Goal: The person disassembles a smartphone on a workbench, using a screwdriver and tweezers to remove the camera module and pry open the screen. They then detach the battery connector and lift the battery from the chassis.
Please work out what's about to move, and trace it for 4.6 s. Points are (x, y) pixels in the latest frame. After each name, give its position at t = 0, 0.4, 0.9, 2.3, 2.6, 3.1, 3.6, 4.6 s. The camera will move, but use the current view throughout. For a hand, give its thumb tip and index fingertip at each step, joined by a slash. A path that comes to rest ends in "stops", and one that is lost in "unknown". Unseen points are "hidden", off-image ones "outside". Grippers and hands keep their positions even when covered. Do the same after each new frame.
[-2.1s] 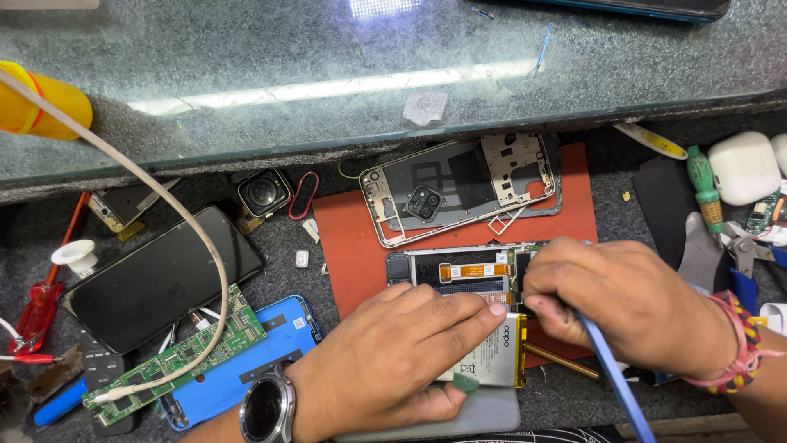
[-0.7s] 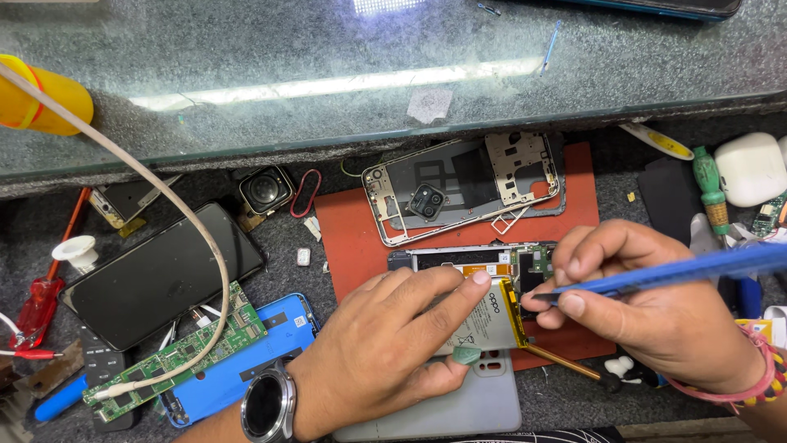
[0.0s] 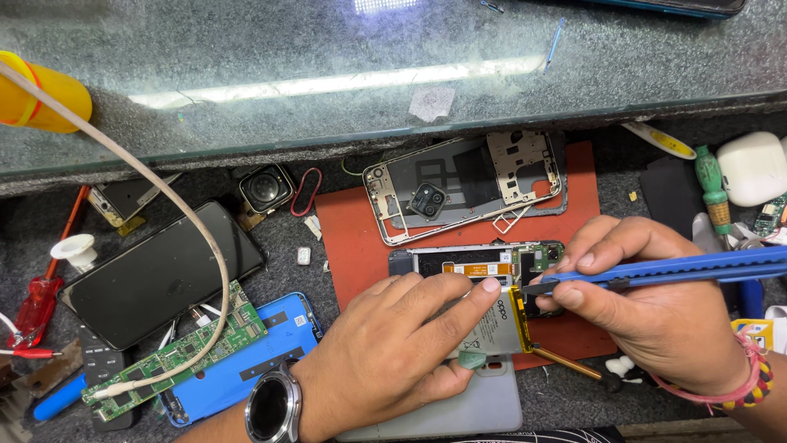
blue utility knife: (670, 271) (669, 273) (670, 271) (669, 290) (669, 290) (668, 288) (612, 364) (666, 311)
right hand: (569, 291)/(587, 271) (567, 291)/(586, 272) (568, 286)/(586, 268) (563, 303)/(584, 284) (560, 303)/(582, 283) (561, 299)/(581, 280) (535, 311)/(524, 275) (561, 303)/(578, 292)

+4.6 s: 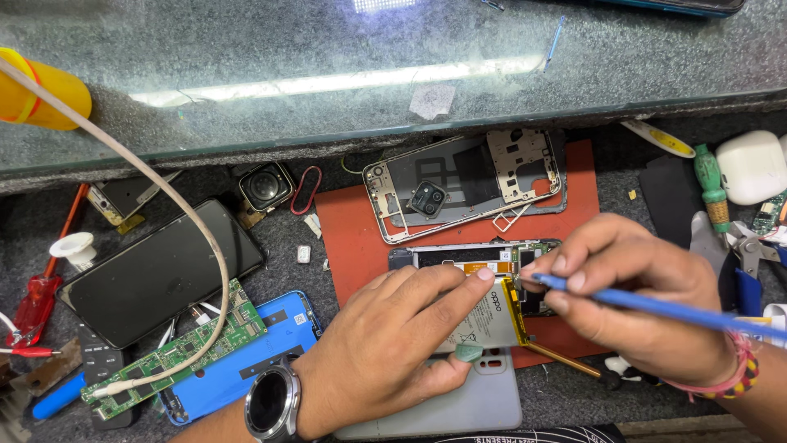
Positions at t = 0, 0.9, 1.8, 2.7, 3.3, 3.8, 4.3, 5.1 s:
blue utility knife: (664, 308) (648, 344) (661, 337) (666, 282) (666, 293) (665, 290) (649, 285) (670, 254)
silver Oppo phone battery with yellow edge: (477, 319) (482, 328) (483, 329) (480, 314) (482, 313) (480, 312) (479, 317) (462, 305)
right hand: (560, 301)/(577, 289) (543, 329)/(556, 313) (549, 309)/(569, 299) (556, 293)/(574, 269) (555, 295)/(578, 275) (553, 295)/(574, 277) (548, 291)/(561, 269) (588, 244)/(574, 246)

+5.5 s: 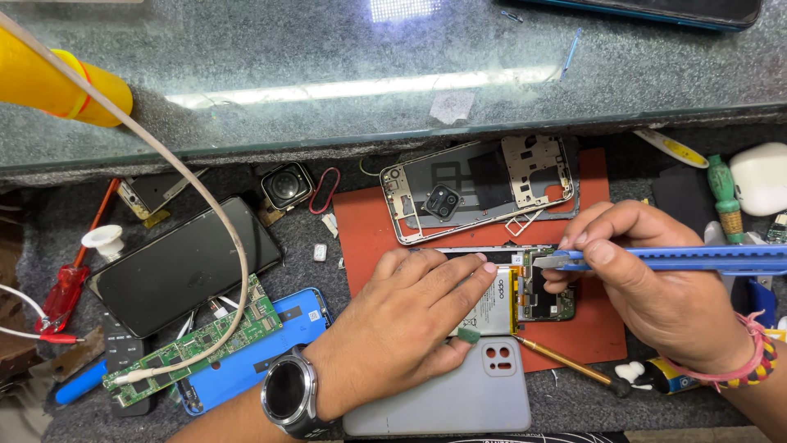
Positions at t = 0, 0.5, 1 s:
blue utility knife: (679, 260) (698, 248) (644, 219)
right hand: (596, 245)/(582, 247) (600, 245)/(594, 236) (612, 224)/(643, 227)

